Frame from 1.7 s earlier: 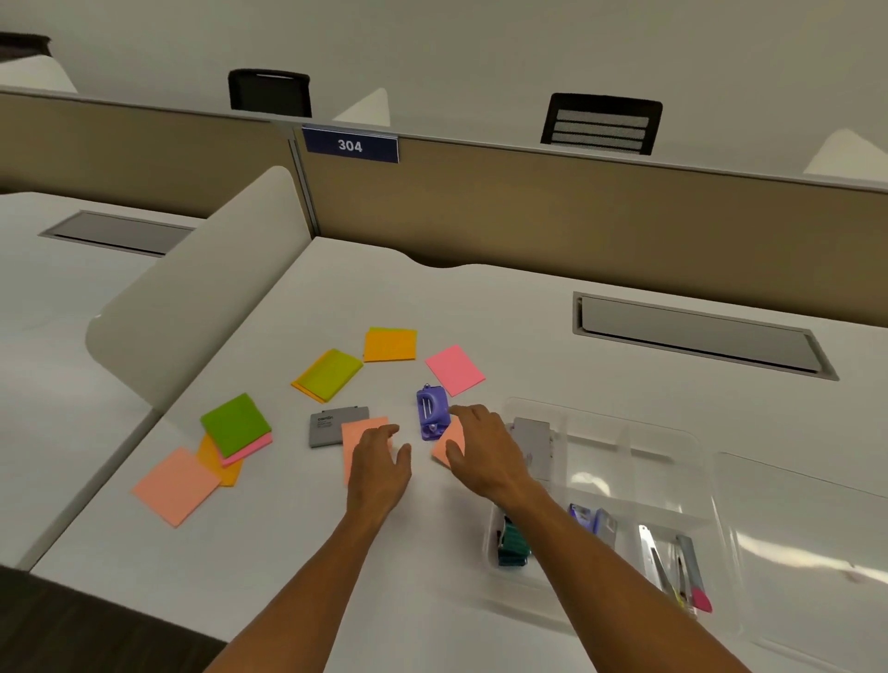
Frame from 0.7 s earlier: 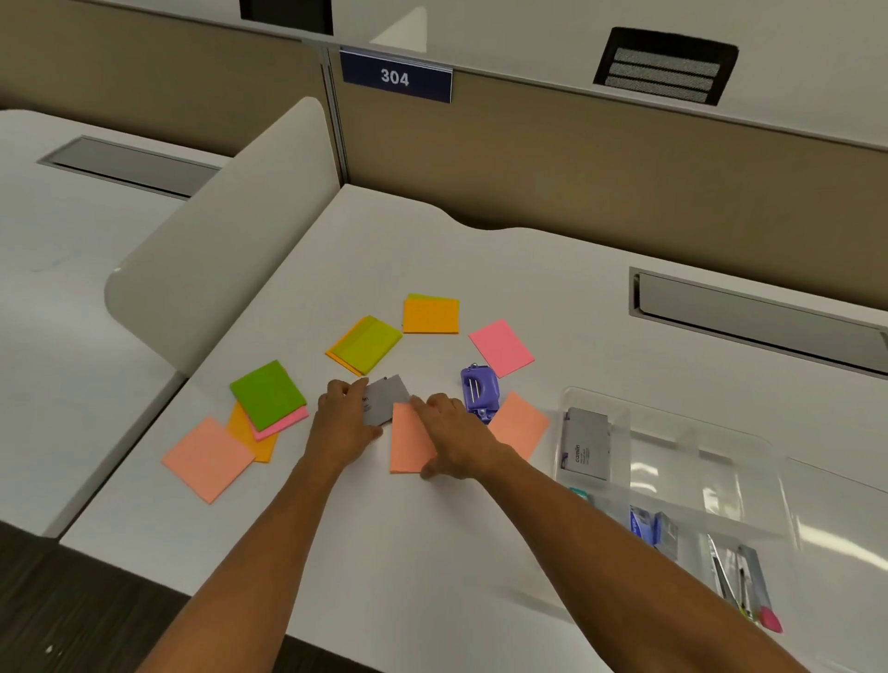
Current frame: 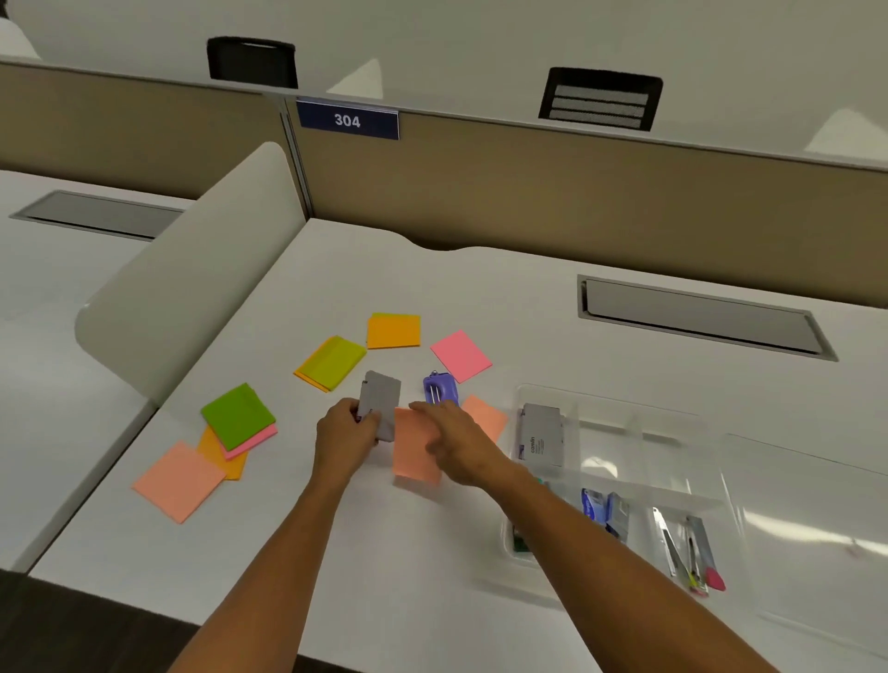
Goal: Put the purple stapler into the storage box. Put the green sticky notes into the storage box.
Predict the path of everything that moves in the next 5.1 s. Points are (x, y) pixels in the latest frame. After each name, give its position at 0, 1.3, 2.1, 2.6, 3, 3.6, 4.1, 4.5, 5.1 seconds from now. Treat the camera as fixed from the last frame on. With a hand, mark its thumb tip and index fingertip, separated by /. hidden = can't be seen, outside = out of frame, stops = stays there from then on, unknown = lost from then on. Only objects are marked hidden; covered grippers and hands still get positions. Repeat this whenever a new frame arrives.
gray stamp pad case: (379, 404) (558, 430) (569, 432) (557, 427) (550, 436) stops
salmon sticky notes: (416, 445) (606, 439) (582, 432) (602, 452) stops
purple stapler: (441, 390) (441, 390) (441, 390) (441, 390) (441, 390) (441, 390) (441, 390) (438, 394) (433, 410)
left hand: (374, 415)/(367, 411) (549, 438)/(536, 402) (552, 441)/(542, 416) (523, 460)/(514, 426) (521, 484)/(510, 445) (524, 477)/(498, 445) (416, 447)/(396, 433) (328, 440)/(312, 428) (277, 427)/(248, 407)
right hand: (434, 444)/(415, 404) (630, 438)/(630, 402) (589, 443)/(588, 418) (558, 437)/(555, 411) (552, 444)/(547, 418) (507, 417)/(511, 385) (445, 421)/(450, 389) (434, 421)/(438, 384) (437, 414)/(434, 399)

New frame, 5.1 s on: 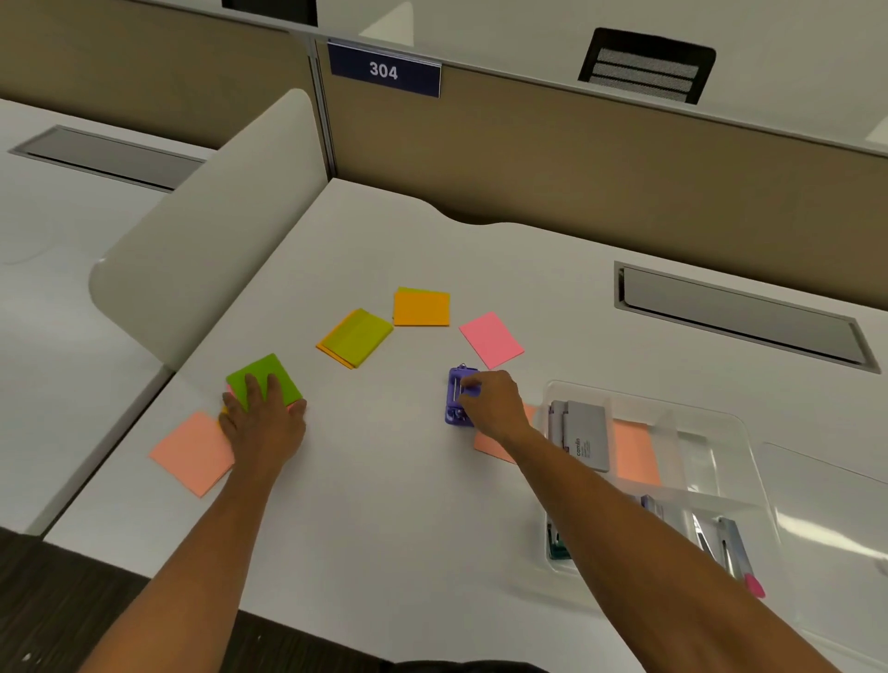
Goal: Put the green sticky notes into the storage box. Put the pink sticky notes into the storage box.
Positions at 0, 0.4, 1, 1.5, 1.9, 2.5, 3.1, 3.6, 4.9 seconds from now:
purple stapler: (461, 395) (452, 412) (515, 386) (644, 402) (727, 438) (713, 458) (695, 460) (686, 459) (699, 461)
green and pink sticky note stack: (264, 384) (306, 399) (338, 381) (481, 372) (604, 407) (639, 441) (639, 449) (634, 446) (632, 447)
left hand: (299, 402)/(268, 379) (328, 425)/(293, 387) (370, 409)/(319, 376) (483, 381)/(481, 373) (604, 413)/(597, 393) (636, 441)/(632, 419) (639, 462)/(637, 433) (636, 476)/(633, 463) (552, 431)/(521, 392)
right hand: (467, 401)/(463, 385) (450, 412)/(458, 389) (522, 391)/(522, 371) (656, 401)/(661, 377) (737, 442)/(748, 412) (725, 465)/(728, 436) (711, 463)/(709, 442) (710, 478)/(705, 447) (579, 421)/(590, 379)

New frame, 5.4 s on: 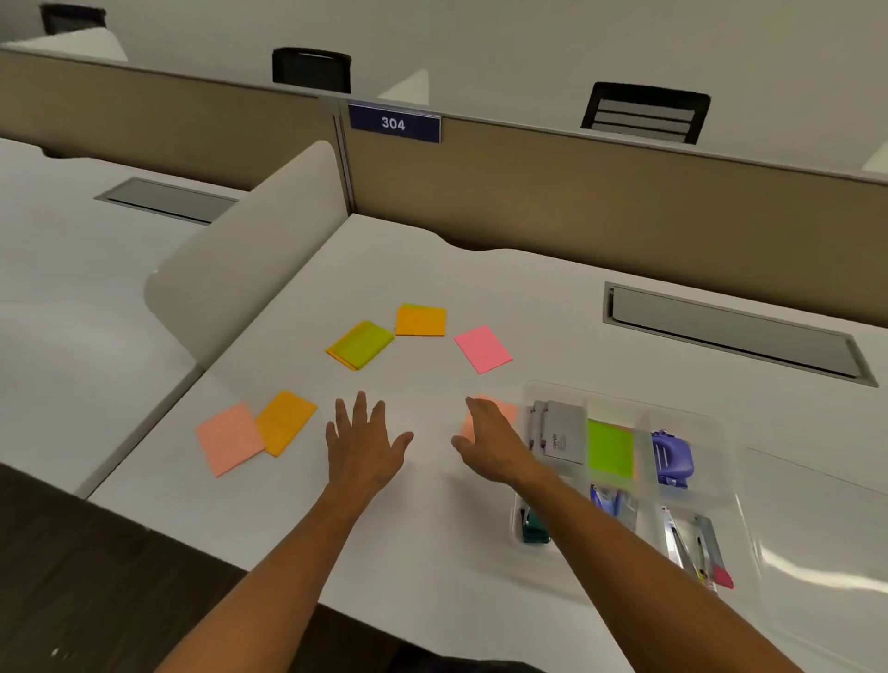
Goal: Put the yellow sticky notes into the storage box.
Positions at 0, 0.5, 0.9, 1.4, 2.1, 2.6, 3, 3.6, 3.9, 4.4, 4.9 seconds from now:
salmon sticky notes: (493, 418) (484, 417) (462, 434) (452, 448) (447, 469) (443, 467) (445, 477) (460, 467) (498, 439) (557, 436) (600, 434)
salmon and orange sticky notes: (230, 437) (222, 432) (256, 423) (327, 424) (352, 435) (359, 445) (359, 454) (402, 434) (460, 410) (553, 435) (596, 423)
left hand: (408, 431)/(377, 401) (295, 421)/(237, 406) (298, 432)/(274, 409) (335, 444)/(307, 406) (364, 457)/(322, 381) (375, 469)/(331, 402) (351, 461)/(330, 419) (394, 437)/(384, 422) (470, 421)/(456, 400) (547, 407)/(542, 408) (585, 419)/(580, 399)
right hand: (453, 435)/(469, 397) (468, 442)/(483, 406) (463, 462)/(467, 418) (447, 470)/(461, 429) (437, 490)/(461, 433) (440, 488)/(451, 436) (459, 480)/(449, 429) (481, 454)/(471, 421) (517, 424)/(516, 405) (577, 418)/(591, 391) (626, 428)/(638, 420)

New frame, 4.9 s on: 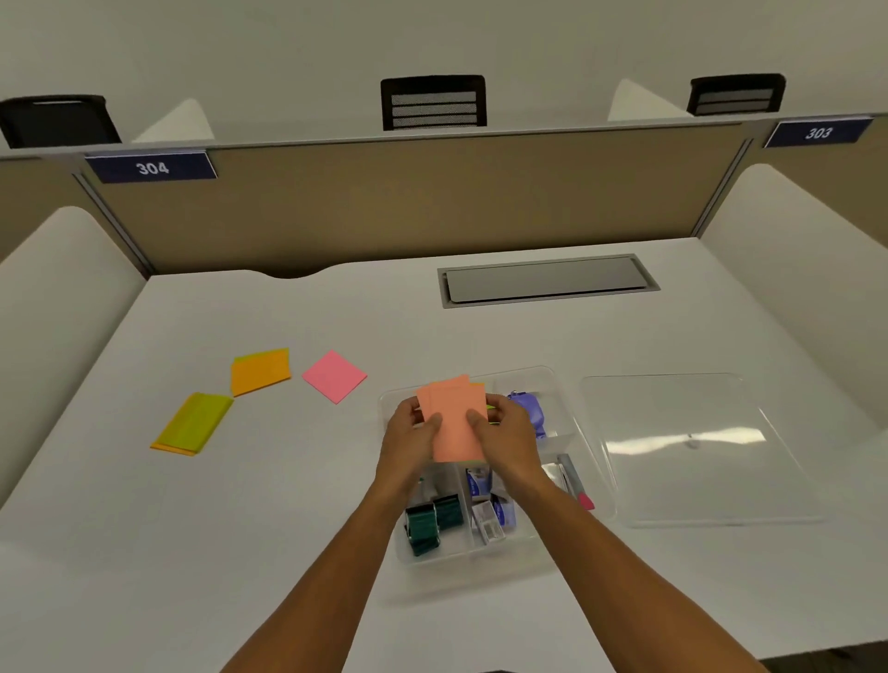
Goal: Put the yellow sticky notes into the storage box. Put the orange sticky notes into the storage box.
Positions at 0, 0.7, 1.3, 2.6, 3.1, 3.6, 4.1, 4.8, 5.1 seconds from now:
salmon sticky notes: (455, 420) (475, 419) (463, 427) (475, 415) stops
salmon and orange sticky notes: (447, 412) (474, 418) (463, 427) hidden hidden hidden hidden hidden hidden
yellow sticky notes: (193, 422) (193, 422) (193, 422) (193, 422) (203, 413) (220, 419) (222, 441) (241, 448) (318, 415)
pink sticky notes: (334, 376) (334, 376) (334, 376) (334, 376) (328, 375) (326, 393) (314, 426) (331, 425) (381, 408)
orange sticky notes: hidden hidden hidden (155, 440) (174, 411) (197, 412) (197, 434) (195, 458) (195, 458)
left hand: (433, 414)/(427, 395) (442, 459)/(416, 421) (444, 459)/(414, 419) (219, 441)/(189, 430) (209, 437)/(179, 437) (223, 446)/(184, 429) (219, 467)/(191, 466) (224, 454)/(231, 471) (301, 423)/(311, 440)
right hand: (471, 407)/(483, 394) (486, 406)/(496, 392) (475, 429)/(476, 409) (324, 392)/(330, 363) (334, 391)/(344, 364) (333, 415)/(346, 376) (330, 450)/(340, 410) (354, 419)/(349, 402) (402, 398)/(399, 393)

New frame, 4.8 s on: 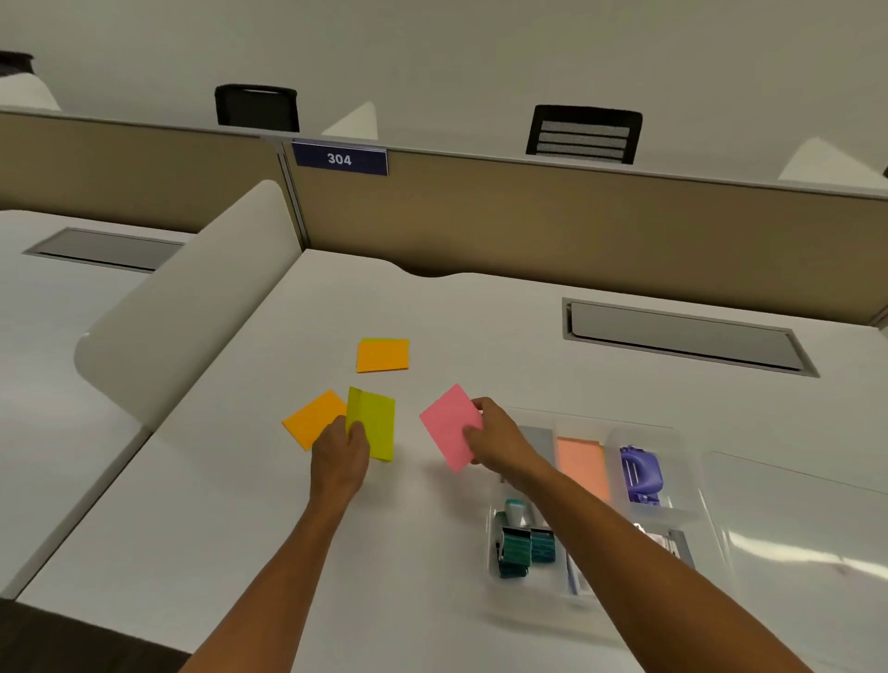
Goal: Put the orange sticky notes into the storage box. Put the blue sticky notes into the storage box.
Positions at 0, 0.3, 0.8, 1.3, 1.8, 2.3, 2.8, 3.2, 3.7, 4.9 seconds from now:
yellow sticky notes: (370, 423) (443, 413) (550, 426) (566, 445) (587, 462) (593, 469) (575, 466) stops
pink sticky notes: (452, 426) (508, 425) (622, 445) (603, 469) (632, 478) (632, 478) hidden hidden hidden hidden
left hand: (354, 424)/(357, 441) (426, 416)/(430, 434) (539, 432)/(537, 428) (553, 446)/(545, 431) (580, 462)/(574, 453) (580, 456)/(566, 443) (504, 440)/(481, 412) (398, 439)/(375, 417) (355, 429)/(312, 402) (335, 433)/(305, 409)
right hand: (472, 426)/(468, 408) (525, 420)/(521, 413) (634, 453)/(627, 443) (619, 480)/(608, 452) (648, 464)/(635, 449) (632, 449)/(622, 435) (550, 421)/(544, 411) (475, 416)/(471, 401) (410, 407)/(420, 369) (378, 386)/(399, 351)

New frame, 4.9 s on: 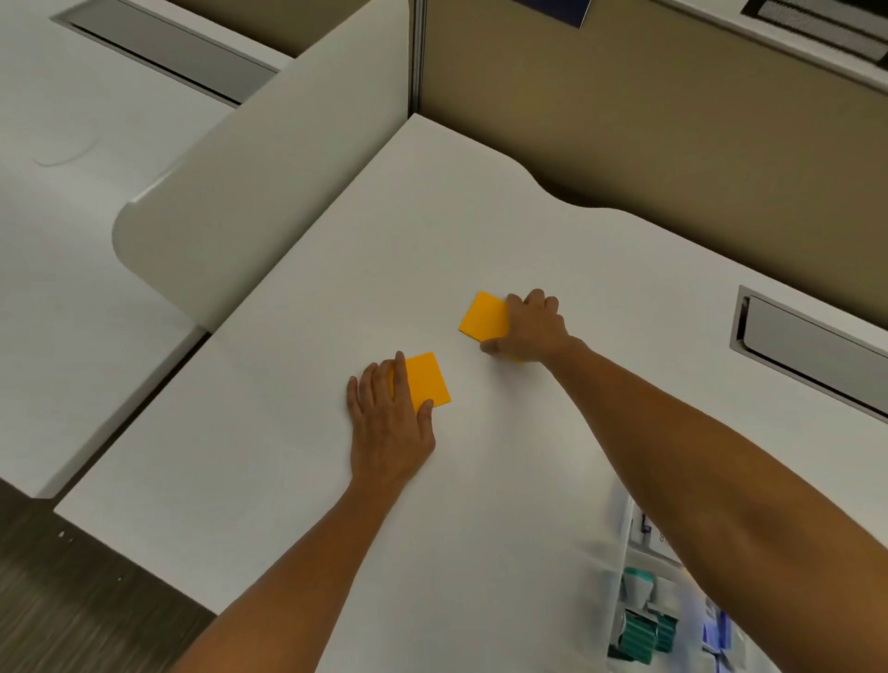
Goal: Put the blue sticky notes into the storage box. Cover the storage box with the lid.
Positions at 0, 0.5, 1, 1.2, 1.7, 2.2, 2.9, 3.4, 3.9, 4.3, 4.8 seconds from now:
orange sticky notes: (420, 382) (427, 381) (453, 390) (488, 417) (647, 463) (743, 513) (741, 515) (752, 555) (752, 569) (755, 568) (737, 557)
orange sticky notes with green backing: (486, 318) (510, 367) (608, 417) (691, 425) (800, 510) (753, 553) (747, 553) (785, 569) (785, 569) hidden hidden
left hand: (423, 400)/(393, 359) (436, 402)/(408, 358) (456, 413)/(430, 385) (488, 412)/(469, 406) (629, 439)/(625, 432) (727, 500)/(728, 485) (729, 494)/(717, 474) (752, 534)/(733, 507) (756, 547)/(751, 511) (773, 572)/(757, 528) outside
right hand: (481, 346)/(513, 305) (518, 372)/(532, 350) (618, 422)/(635, 400) (708, 431)/(718, 410) (831, 522)/(831, 502) (769, 564)/(771, 545) (781, 569)/(770, 567) (876, 599)/(862, 580) outside outside outside

